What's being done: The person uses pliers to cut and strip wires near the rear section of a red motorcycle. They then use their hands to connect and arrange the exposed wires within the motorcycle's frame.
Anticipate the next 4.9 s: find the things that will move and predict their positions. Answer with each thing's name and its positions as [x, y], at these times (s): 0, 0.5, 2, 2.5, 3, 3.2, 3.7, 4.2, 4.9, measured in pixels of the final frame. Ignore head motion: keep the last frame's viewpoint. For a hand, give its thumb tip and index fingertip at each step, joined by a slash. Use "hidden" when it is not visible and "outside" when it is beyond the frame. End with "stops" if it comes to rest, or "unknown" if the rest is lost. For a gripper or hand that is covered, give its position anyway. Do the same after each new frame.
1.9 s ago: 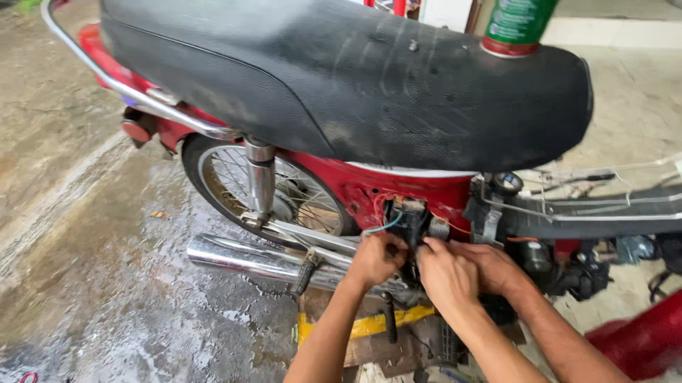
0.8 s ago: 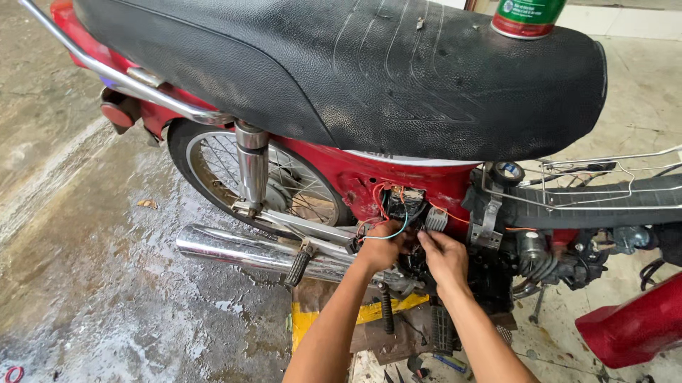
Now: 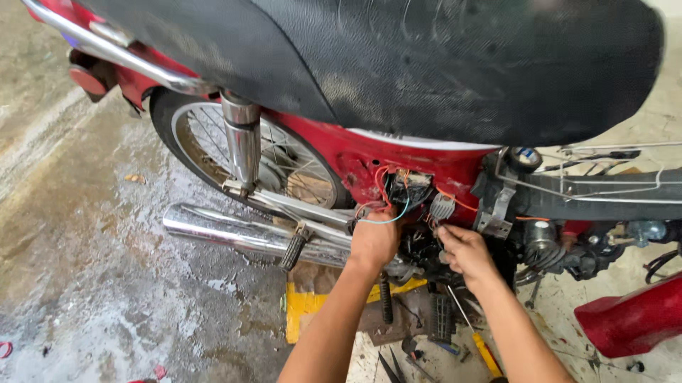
red and blue wire bunch: [382, 220] [383, 221] [388, 229] [389, 229] [395, 227] [395, 233] [397, 233] [402, 225] [383, 227]
black sleeved wire harness: [433, 220] [435, 226] [435, 226] [444, 225] [443, 228] [442, 231] stops
left hand: [398, 232]/[393, 227] [405, 231]/[397, 229] [424, 251]/[431, 240] [427, 250]/[428, 245] [439, 300]/[441, 295] [427, 320]/[427, 313] [441, 290]/[428, 291] [397, 220]/[378, 249] [368, 209]/[368, 205]
right hand: [440, 232]/[436, 231] [445, 232]/[443, 238] [445, 248]/[439, 237] [448, 242]/[449, 237] [450, 246]/[448, 237] [450, 250]/[448, 240] [454, 255]/[452, 246] [457, 259]/[456, 253] [476, 260]/[461, 256]

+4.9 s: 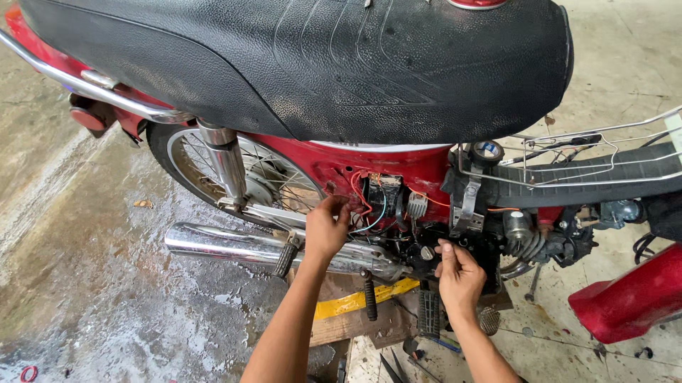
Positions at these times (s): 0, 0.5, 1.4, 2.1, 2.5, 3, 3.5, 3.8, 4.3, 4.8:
black sleeved wire harness: [418, 230] [406, 221] stops
left hand: [346, 212]/[347, 208] [325, 229]/[309, 241] [332, 241]/[337, 223] [327, 236]/[336, 230] [330, 235]/[336, 223] [349, 219]/[354, 208] [349, 222]/[346, 219] [345, 226]/[334, 230] [339, 230]/[337, 232] [342, 224]/[343, 221]
right hand: [450, 252]/[438, 250] [365, 328]/[355, 306] [339, 317]/[326, 308] [385, 231]/[381, 228] [513, 170]/[515, 162] [551, 154]/[553, 165] [580, 174]/[569, 172] [537, 200]/[546, 170] [582, 177]/[574, 192] [573, 182]/[573, 181]

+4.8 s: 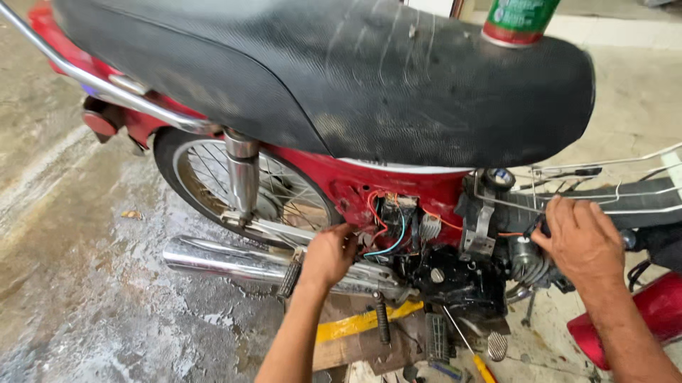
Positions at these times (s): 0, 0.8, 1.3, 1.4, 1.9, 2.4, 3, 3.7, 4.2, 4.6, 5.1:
red-handled long-nose pliers: hidden hidden [446, 339] [445, 337] [445, 340] [467, 352] [452, 364] outside stops
left hand: [355, 244]/[355, 241] [364, 232]/[368, 225] [363, 224]/[363, 216] [365, 222]/[364, 219] [351, 211]/[357, 211] [395, 275]/[404, 263] [412, 264]/[410, 259] [404, 255]/[407, 255] [400, 252]/[402, 251] [399, 255]/[399, 254] [406, 269]/[405, 263]
right hand: [582, 213]/[584, 212] [562, 219]/[568, 196] [590, 209]/[586, 213] [588, 209]/[583, 213] [590, 211]/[582, 207] [481, 242]/[474, 236] [437, 265]/[437, 262] [437, 255]/[435, 257] [431, 257]/[435, 254] [430, 272]/[434, 270] [437, 270]/[434, 266]

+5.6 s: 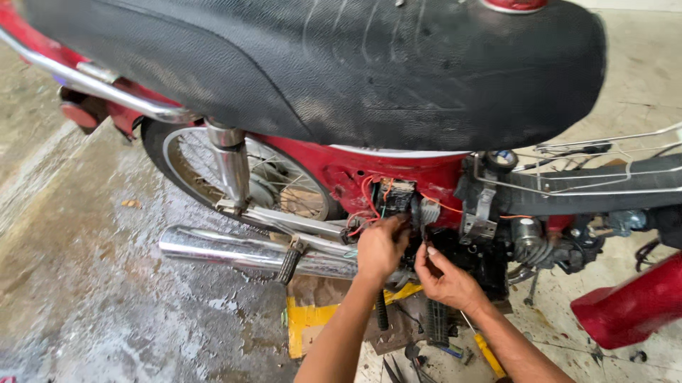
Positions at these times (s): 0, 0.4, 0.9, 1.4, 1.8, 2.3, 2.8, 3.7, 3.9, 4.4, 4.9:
red and blue wire bunch: [379, 223] [376, 222] [384, 225] [391, 232] [383, 237] [381, 230] [367, 213] [362, 214] [359, 219] [375, 225] [384, 249]
left hand: [408, 239]/[406, 228] [405, 226]/[397, 235] [405, 236]/[404, 232] [400, 244]/[403, 237] [398, 253]/[406, 247] [392, 245]/[391, 246] [386, 225]/[386, 222] [382, 233]/[385, 223] [376, 235]/[381, 224] [388, 228]/[391, 211] [389, 229]/[394, 214]
right hand: [433, 256]/[426, 253] [433, 252]/[421, 247] [430, 247]/[421, 242] [438, 246]/[432, 246] [441, 250]/[436, 249] [447, 259]/[442, 258] [397, 278]/[400, 267] [429, 250]/[431, 249] [438, 238]/[438, 238] [401, 252]/[396, 253] [400, 217]/[401, 232]

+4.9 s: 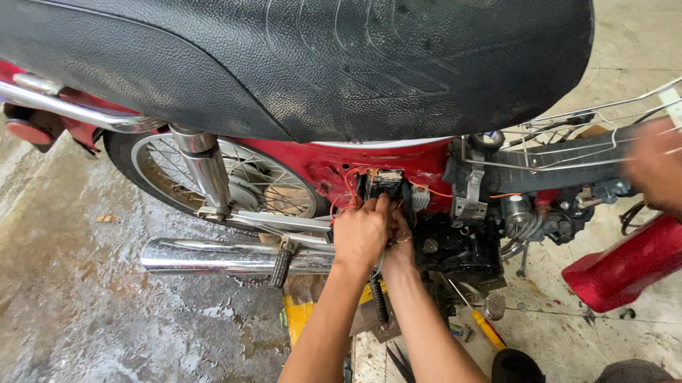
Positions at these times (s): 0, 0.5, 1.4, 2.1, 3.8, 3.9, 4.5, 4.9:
red-handled long-nose pliers: [417, 368] [417, 368] [417, 368] [439, 364] [426, 369] [424, 369] [425, 376] [425, 376]
red and blue wire bunch: [377, 239] [381, 239] [371, 232] [365, 218] stops
left hand: [380, 219]/[384, 203] [381, 220]/[384, 209] [373, 229]/[373, 221] [378, 232]/[378, 225] [385, 232]/[379, 228] [383, 232]/[381, 226] [384, 232]/[383, 226] [387, 228]/[384, 224]
right hand: [390, 205]/[392, 220] [396, 198]/[387, 199] [396, 212]/[398, 229] [584, 145]/[565, 137] [515, 114]/[538, 123] [513, 115]/[534, 125] [561, 93]/[533, 82] unknown

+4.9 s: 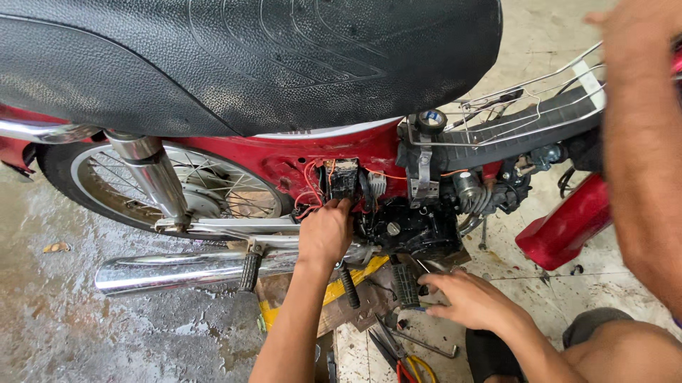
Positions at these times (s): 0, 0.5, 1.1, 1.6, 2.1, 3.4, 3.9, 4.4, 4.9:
red-handled long-nose pliers: [401, 356] [401, 356] [383, 351] [371, 361] [377, 365] outside stops
red and blue wire bunch: [329, 213] [327, 218] [322, 212] [344, 248] [332, 245] [344, 246] [347, 241] stops
black sleeved wire harness: [367, 193] [367, 193] [367, 193] [367, 193] [367, 193] [367, 193] [365, 201] [368, 207] [377, 196]
left hand: [349, 221]/[346, 217] [347, 225]/[345, 219] [336, 230]/[339, 222] [341, 212]/[336, 213] [337, 218]/[332, 214] [330, 193]/[327, 184] [335, 192]/[328, 188] stops

